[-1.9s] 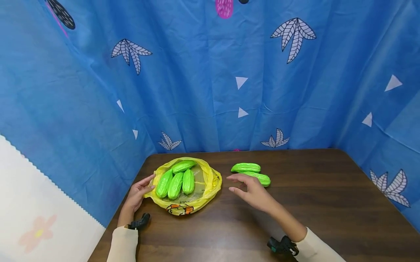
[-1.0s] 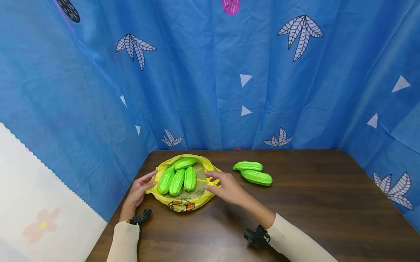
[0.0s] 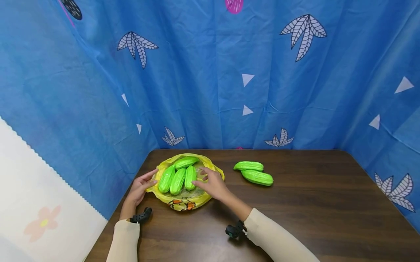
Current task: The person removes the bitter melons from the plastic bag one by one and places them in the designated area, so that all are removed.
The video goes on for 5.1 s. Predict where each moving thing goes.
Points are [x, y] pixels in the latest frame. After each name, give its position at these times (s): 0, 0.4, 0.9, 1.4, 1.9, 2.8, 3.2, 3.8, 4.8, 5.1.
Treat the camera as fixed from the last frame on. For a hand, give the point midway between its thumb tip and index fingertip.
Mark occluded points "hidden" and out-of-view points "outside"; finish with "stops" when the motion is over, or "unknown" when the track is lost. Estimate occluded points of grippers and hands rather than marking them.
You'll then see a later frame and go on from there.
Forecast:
green bitter melon: [190, 178] [191, 177] [191, 177] [191, 176] [191, 176] [191, 175] [192, 175] [194, 174] [200, 170] [202, 169]
right hand: [194, 177] [190, 177] [190, 177] [189, 178] [188, 177] [190, 176] [191, 177] [193, 176] [205, 170] [208, 169]

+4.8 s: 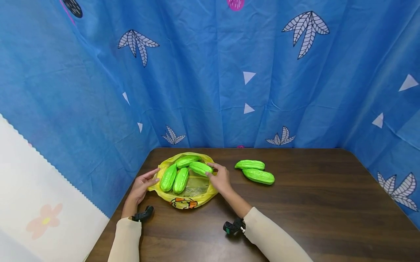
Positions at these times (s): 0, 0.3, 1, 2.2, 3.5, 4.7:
green bitter melon: [201, 169] [203, 167] [212, 169] [226, 167] [241, 159] [256, 153]
right hand: [206, 169] [209, 168] [219, 169] [235, 168] [251, 160] [267, 154]

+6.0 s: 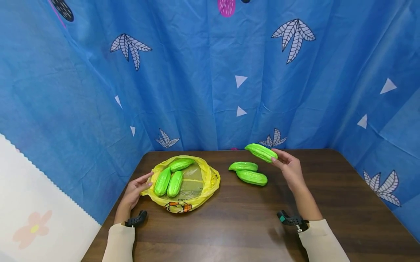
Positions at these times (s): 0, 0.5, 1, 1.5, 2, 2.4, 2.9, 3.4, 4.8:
green bitter melon: [262, 153] [267, 154] [269, 158] [270, 162] [269, 164] stops
right hand: [273, 154] [278, 155] [280, 159] [280, 163] [279, 166] stops

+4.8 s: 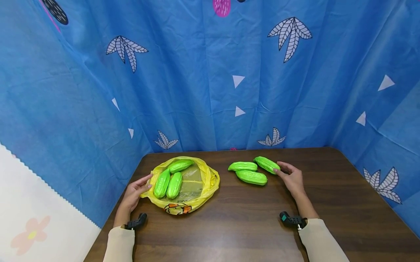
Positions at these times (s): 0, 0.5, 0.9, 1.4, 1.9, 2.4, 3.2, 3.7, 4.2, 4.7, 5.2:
right hand: [277, 166] [281, 162] [279, 157] [270, 153] [251, 157] [234, 166] [207, 181] [195, 179] [186, 181] [179, 183] [174, 185]

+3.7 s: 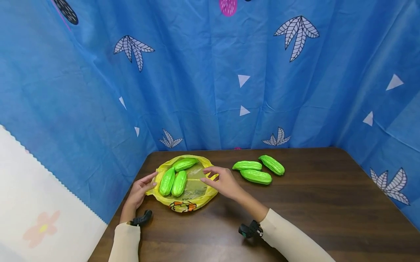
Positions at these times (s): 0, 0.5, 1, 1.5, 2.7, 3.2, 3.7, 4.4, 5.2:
right hand: [200, 178] [191, 179] [184, 181] [179, 183] [174, 184] [175, 184] [177, 185] [182, 183] [187, 182]

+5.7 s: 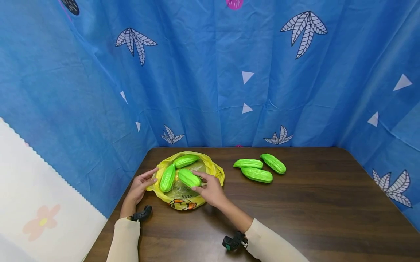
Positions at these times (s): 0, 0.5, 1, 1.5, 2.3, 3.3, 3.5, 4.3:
green bitter melon: [190, 179] [193, 179] [199, 180] [210, 179] [234, 175] [265, 175] [270, 175] [284, 177]
right hand: [190, 181] [196, 182] [203, 184] [217, 183] [243, 179] [275, 181] [281, 181] [294, 181]

